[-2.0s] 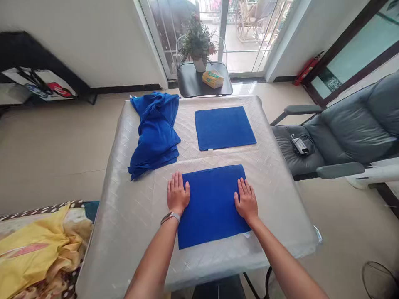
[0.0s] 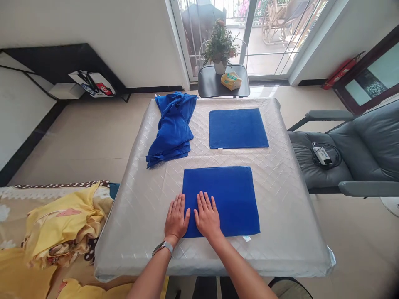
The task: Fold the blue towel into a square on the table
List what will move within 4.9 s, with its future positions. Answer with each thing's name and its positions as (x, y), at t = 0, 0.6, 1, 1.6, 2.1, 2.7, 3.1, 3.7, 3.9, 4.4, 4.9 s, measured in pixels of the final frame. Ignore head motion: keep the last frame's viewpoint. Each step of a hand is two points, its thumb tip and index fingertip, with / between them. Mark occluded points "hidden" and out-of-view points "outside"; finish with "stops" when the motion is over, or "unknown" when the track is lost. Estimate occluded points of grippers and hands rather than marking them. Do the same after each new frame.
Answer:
right hand: (194, 211)/(197, 194) (244, 208)/(250, 194) (191, 226)/(194, 208) (241, 225)/(247, 209) (241, 223)/(248, 207) (205, 214)/(209, 198) (242, 210)/(249, 196) (198, 195)/(199, 180) (209, 186)/(210, 173) (239, 172)/(240, 161) (240, 172)/(240, 162)

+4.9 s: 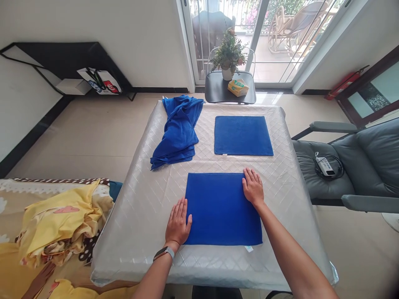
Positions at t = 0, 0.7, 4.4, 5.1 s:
blue towel: (223, 208) (223, 208) (230, 235) (234, 207)
right hand: (244, 180)/(244, 169) (250, 178)/(251, 171) (283, 201)/(288, 195) (261, 174)/(260, 170)

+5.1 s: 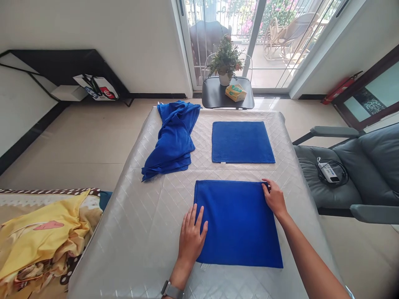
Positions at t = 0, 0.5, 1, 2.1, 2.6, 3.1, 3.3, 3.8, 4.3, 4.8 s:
left hand: (205, 223)/(203, 206) (225, 219)/(223, 202) (256, 204)/(249, 187) (207, 194)/(197, 180) (265, 199)/(259, 183) (219, 195)/(210, 181) (211, 195)/(201, 181) (258, 210)/(255, 193) (222, 219)/(213, 204) (205, 230)/(194, 216)
right hand: (263, 183)/(261, 179) (258, 197)/(261, 184) (258, 197)/(262, 184) (258, 197)/(261, 183) (260, 199)/(263, 185) (257, 197)/(263, 183) (257, 197)/(264, 183) (260, 211)/(265, 197) (259, 211)/(265, 196) (262, 230)/(268, 213)

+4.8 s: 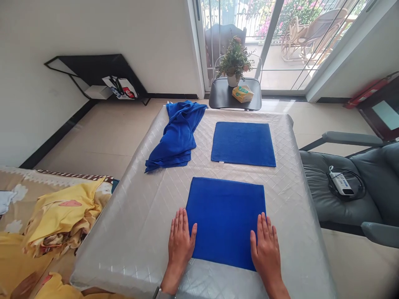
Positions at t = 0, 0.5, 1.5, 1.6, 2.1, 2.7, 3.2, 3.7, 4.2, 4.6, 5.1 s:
left hand: (195, 225)/(185, 210) (252, 248)/(250, 226) (198, 252)/(188, 233) (203, 248)/(193, 230) (252, 232)/(247, 211) (199, 229)/(188, 213) (226, 220)/(222, 203) (231, 219)/(226, 201) (199, 220)/(189, 205) (243, 209)/(240, 191) (243, 198)/(240, 182)
right hand: (251, 233)/(259, 216) (250, 252)/(253, 234) (250, 237)/(257, 220) (248, 231)/(256, 215) (250, 231)/(255, 216) (248, 230)/(255, 213) (249, 214)/(256, 199) (249, 214)/(256, 199) (251, 209)/(258, 194) (251, 200)/(257, 186) (252, 200)/(257, 185)

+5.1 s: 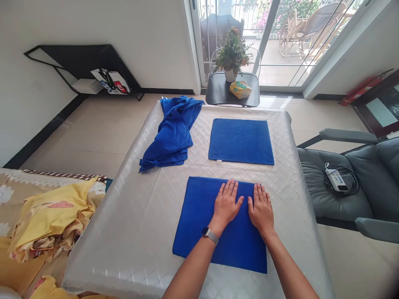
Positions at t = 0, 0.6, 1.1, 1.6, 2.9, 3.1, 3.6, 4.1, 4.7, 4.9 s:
left hand: (242, 198)/(239, 182) (200, 191)/(189, 179) (257, 201)/(252, 184) (207, 187)/(197, 175) (246, 209)/(241, 191) (221, 207)/(214, 191) (196, 217)/(185, 202) (210, 212)/(200, 196) (229, 198)/(223, 181) (207, 194)/(202, 179)

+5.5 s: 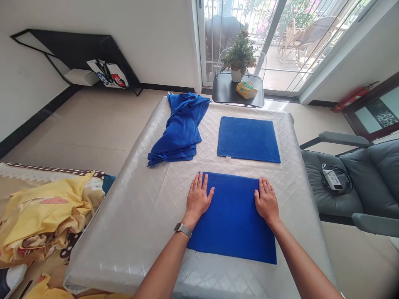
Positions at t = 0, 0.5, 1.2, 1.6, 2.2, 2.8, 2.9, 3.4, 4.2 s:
right hand: (257, 191)/(261, 177) (256, 200)/(261, 187) (257, 201)/(260, 187) (257, 200)/(261, 187) (259, 215)/(265, 201) (258, 228)/(266, 214) (259, 230)/(266, 215) unknown

